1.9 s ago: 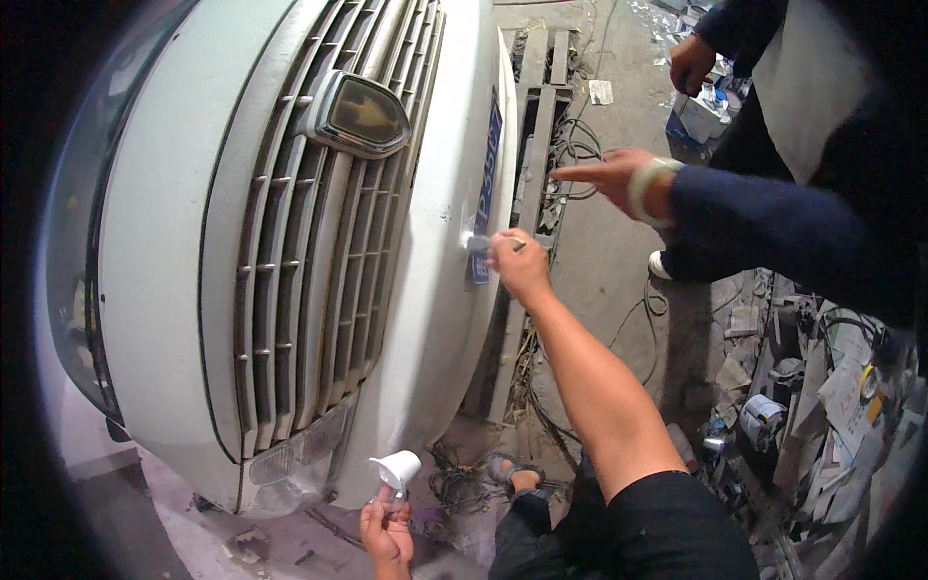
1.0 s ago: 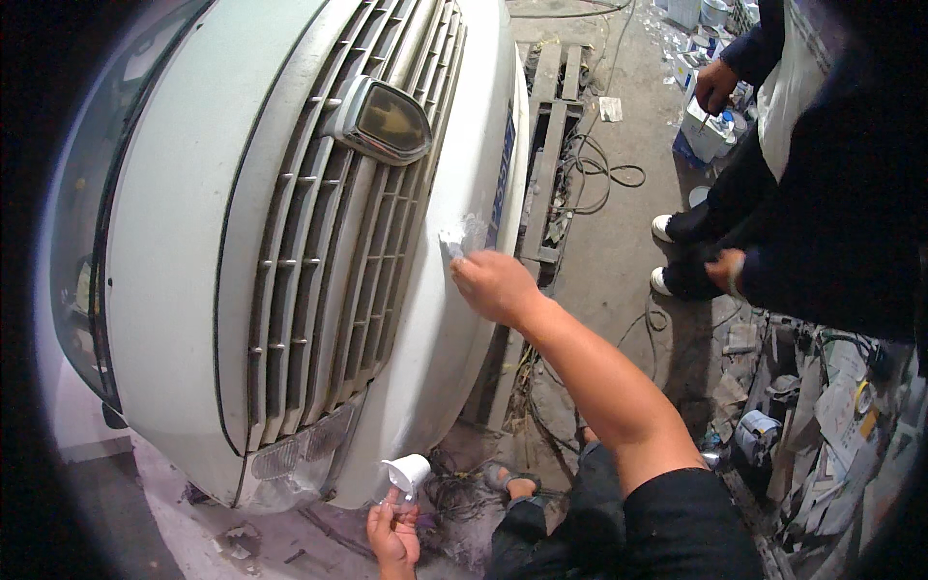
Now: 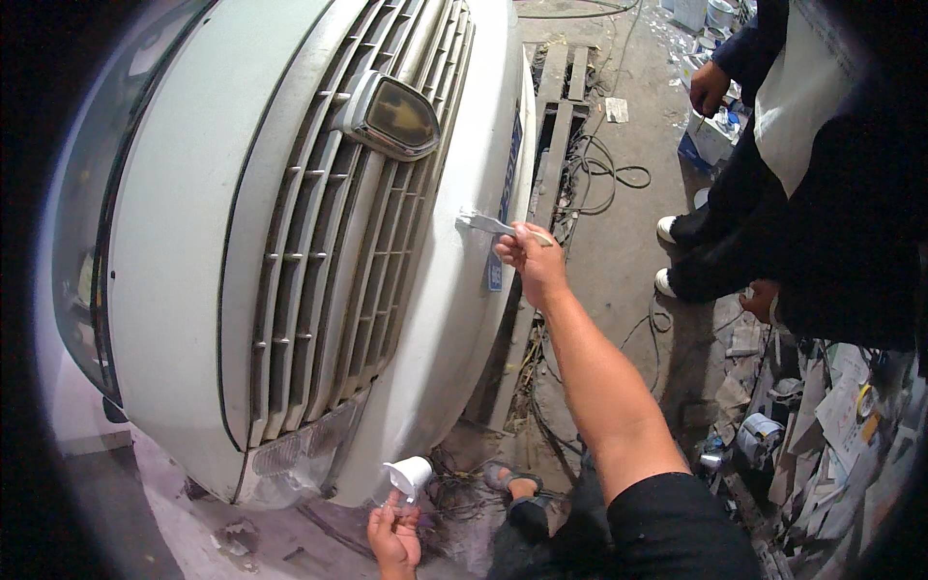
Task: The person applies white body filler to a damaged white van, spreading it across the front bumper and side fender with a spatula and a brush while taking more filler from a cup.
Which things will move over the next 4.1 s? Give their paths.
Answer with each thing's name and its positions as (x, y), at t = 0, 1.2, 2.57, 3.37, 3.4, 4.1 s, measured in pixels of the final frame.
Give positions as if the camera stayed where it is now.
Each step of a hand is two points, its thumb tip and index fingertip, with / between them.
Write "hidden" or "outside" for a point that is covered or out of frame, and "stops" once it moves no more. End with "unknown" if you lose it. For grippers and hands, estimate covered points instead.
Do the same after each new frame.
small paint brush: (502, 229) (496, 237) (513, 276) (545, 347) (559, 350) (670, 341)
plastic cup of white filler: (406, 477) (410, 479) (397, 500) (397, 498) (398, 495) (426, 429)
left hand: (384, 507)/(388, 504) (388, 512)/(392, 511) (384, 524)/(391, 524) (384, 521)/(388, 515) (383, 519)/(387, 513) (404, 451)/(401, 454)
right hand: (522, 225)/(515, 224) (514, 238)/(509, 236) (545, 270)/(541, 273) (575, 348)/(574, 352) (583, 354)/(582, 357) (698, 352)/(689, 350)

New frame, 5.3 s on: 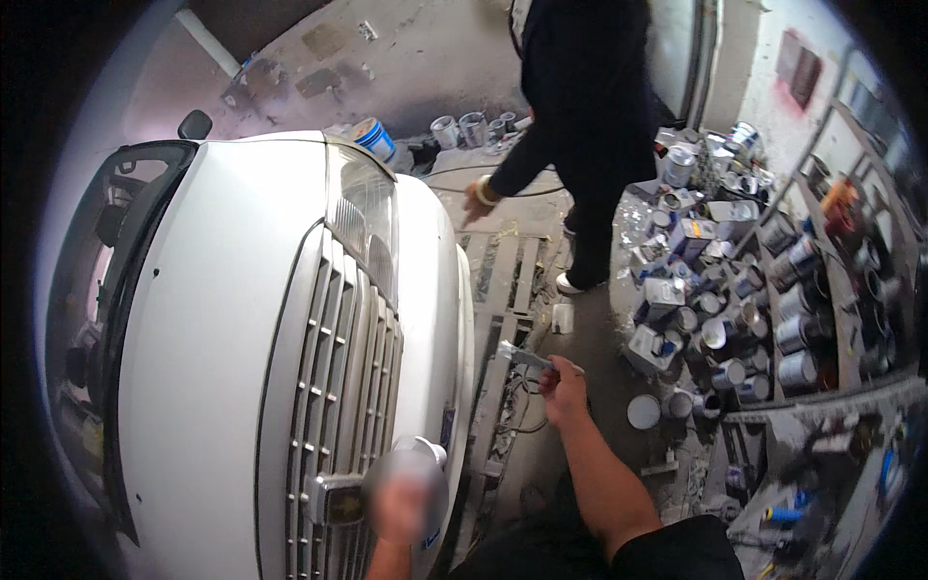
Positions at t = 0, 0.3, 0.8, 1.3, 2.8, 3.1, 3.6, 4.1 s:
small paint brush: (535, 361) (497, 281) (455, 250) (456, 239) (493, 297) (489, 414) (430, 569) outside
plastic cup of white filler: (419, 457) (428, 426) (433, 411) (433, 414) (425, 446) (429, 491) outside outside
left hand: (408, 484)/(407, 488) (412, 452)/(414, 457) (420, 435)/(424, 440) (420, 439)/(423, 443) (420, 474)/(423, 476) (428, 516)/(433, 510) outside outside
right hand: (557, 359)/(552, 358) (509, 277)/(506, 281) (458, 247)/(457, 250) (456, 241)/(457, 242) (505, 307)/(502, 300) (504, 403)/(498, 403) (428, 556)/(428, 555) outside

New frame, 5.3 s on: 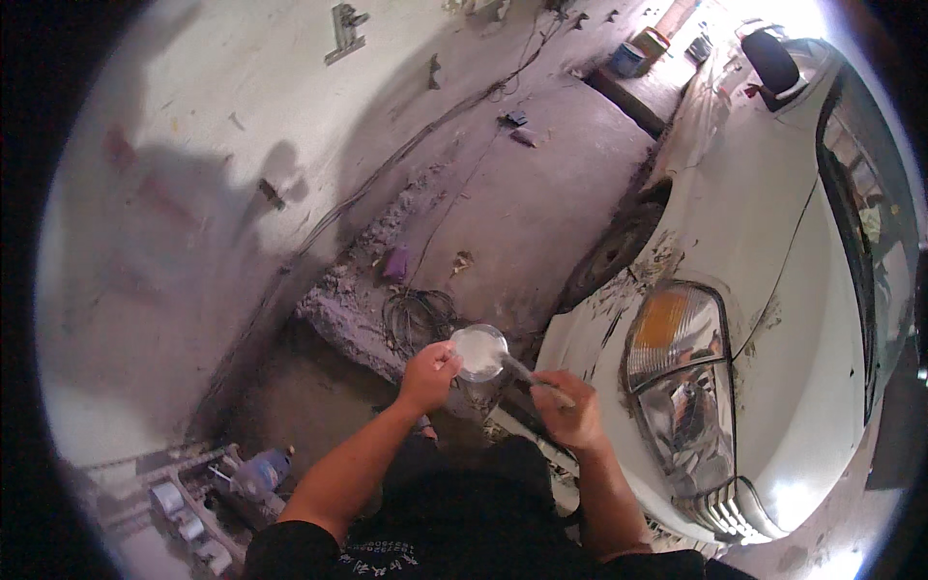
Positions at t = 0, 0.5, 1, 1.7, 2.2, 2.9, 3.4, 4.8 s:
small paint brush: (531, 378) (496, 286) (576, 210) (623, 182) (637, 196) (649, 221) (652, 217) (651, 238)
plastic cup of white filler: (478, 352) (491, 271) (559, 202) (613, 176) (632, 192) (626, 171) stops
left hand: (458, 359)/(454, 359) (473, 276)/(466, 281) (541, 194)/(536, 199) (606, 160)/(601, 166) (637, 178)/(634, 180) (631, 165)/(628, 172) stops
right hand: (538, 390)/(541, 376) (499, 296)/(501, 283) (582, 212)/(579, 215) (631, 190)/(626, 193) (627, 208)/(627, 206) (647, 215)/(646, 221) (651, 212)/(650, 220) (644, 231)/(647, 239)

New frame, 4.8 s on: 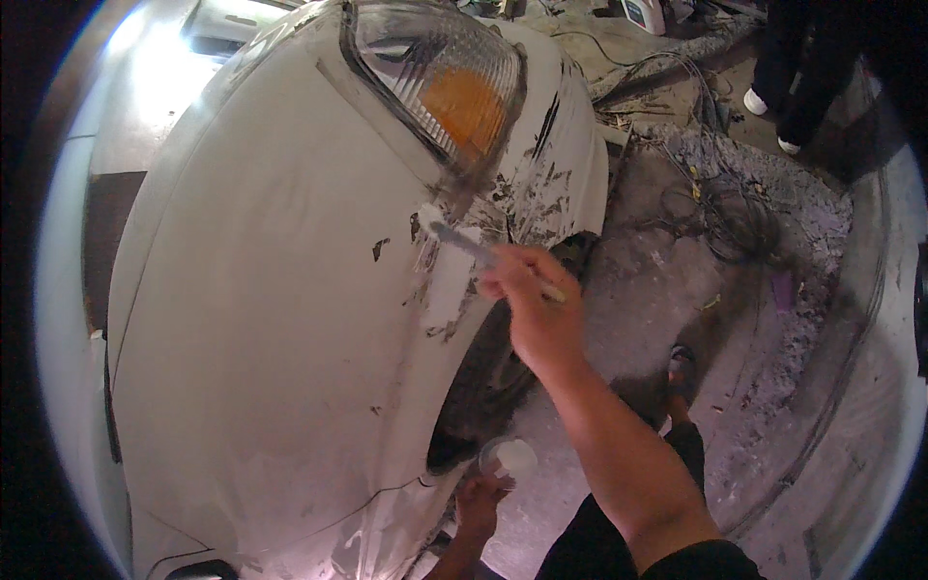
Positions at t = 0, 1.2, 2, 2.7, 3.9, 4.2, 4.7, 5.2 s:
small paint brush: (484, 257) (450, 304) (503, 289) (508, 290) (493, 330) (468, 372) (480, 319) (472, 348)
left hand: (494, 479)/(497, 465) (502, 484)/(504, 484) (506, 487)/(507, 480) (500, 486)/(501, 488) (497, 481)/(502, 477) (498, 482)/(503, 476) (503, 484)/(506, 479) (505, 482)/(509, 480)
right hand: (502, 268)/(492, 260) (465, 328)/(462, 305) (509, 294)/(505, 294) (519, 288)/(515, 287) (488, 346)/(490, 332) (469, 382)/(473, 364) (493, 322)/(481, 325) (485, 356)/(478, 346)

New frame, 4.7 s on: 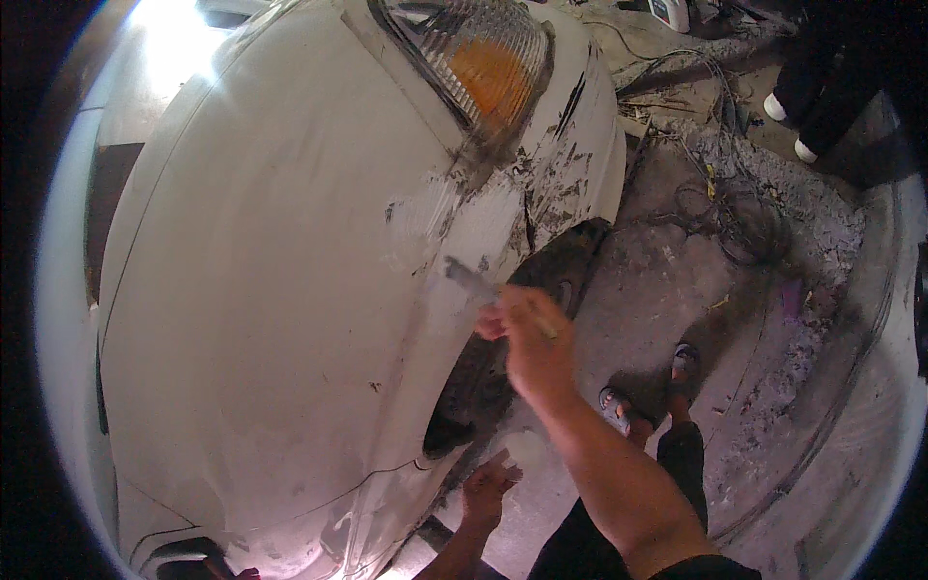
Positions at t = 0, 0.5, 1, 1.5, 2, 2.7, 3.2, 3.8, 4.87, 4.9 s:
small paint brush: (493, 296) (483, 326) (461, 348) (537, 289) (499, 327) (576, 405) (558, 422) (593, 405) (544, 292) (546, 291)
plastic cup of white filler: (519, 455) (519, 457) (520, 458) (514, 455) (511, 442) (520, 400) (556, 397) (555, 393) (506, 410) (506, 411)
left hand: (501, 472)/(505, 466) (503, 470)/(507, 468) (504, 472)/(507, 470) (498, 472)/(501, 473) (494, 456)/(500, 453) (511, 429)/(508, 431) (537, 422)/(533, 428) (539, 420)/(535, 421) (502, 433)/(500, 428) (504, 435)/(501, 430)
right hand: (507, 299)/(493, 302) (496, 334)/(489, 325) (479, 346)/(476, 331) (536, 306)/(538, 300) (500, 348)/(502, 328) (581, 421)/(585, 398) (559, 440)/(564, 429) (611, 397)/(607, 402) (547, 295)/(548, 287) (549, 298)/(548, 289)

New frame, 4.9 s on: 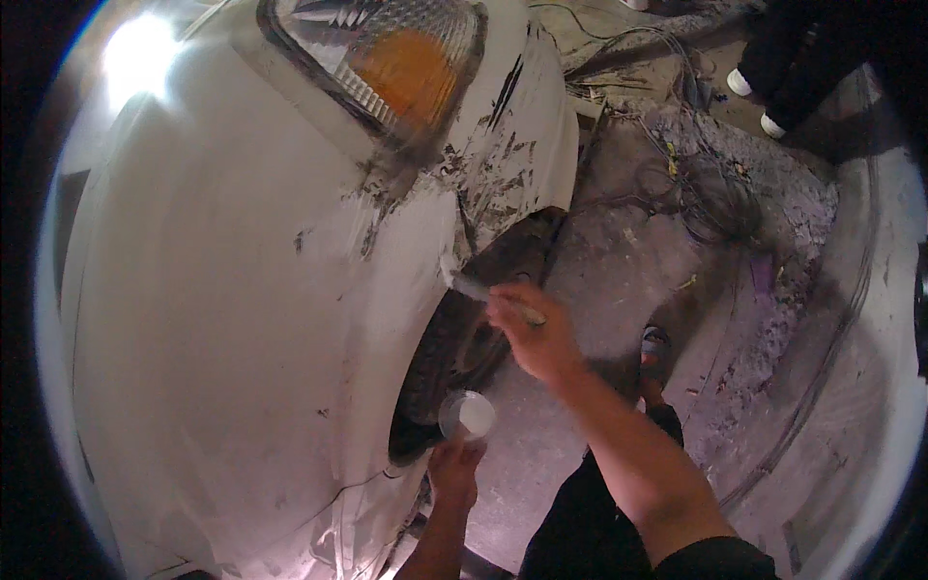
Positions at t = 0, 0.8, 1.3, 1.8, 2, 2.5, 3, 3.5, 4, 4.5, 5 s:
small paint brush: (490, 296) (494, 290) (500, 284) (482, 289) (480, 324) (481, 306) (489, 313) (489, 244) (484, 209) (514, 220) (496, 253)
plastic cup of white filler: (467, 416) (468, 423) (464, 428) (469, 425) (466, 428) (467, 427) (466, 429) (468, 427) (472, 429) (477, 421) (481, 403)
left hand: (467, 441)/(464, 436) (460, 449)/(460, 435) (453, 452)/(457, 446) (476, 456)/(465, 438) (456, 451)/(460, 441) (455, 451)/(461, 442) (458, 453)/(460, 446) (464, 447)/(463, 443) (464, 454)/(463, 447) (478, 451)/(475, 444) (473, 428)/(474, 419)
right hand: (493, 304)/(493, 293) (492, 306)/(497, 292) (501, 298)/(502, 284) (478, 307)/(486, 289) (483, 344)/(484, 327) (481, 328)/(486, 312) (490, 324)/(493, 313) (495, 261)/(497, 238) (489, 229)/(490, 209) (514, 236)/(517, 212) (500, 280)/(503, 256)

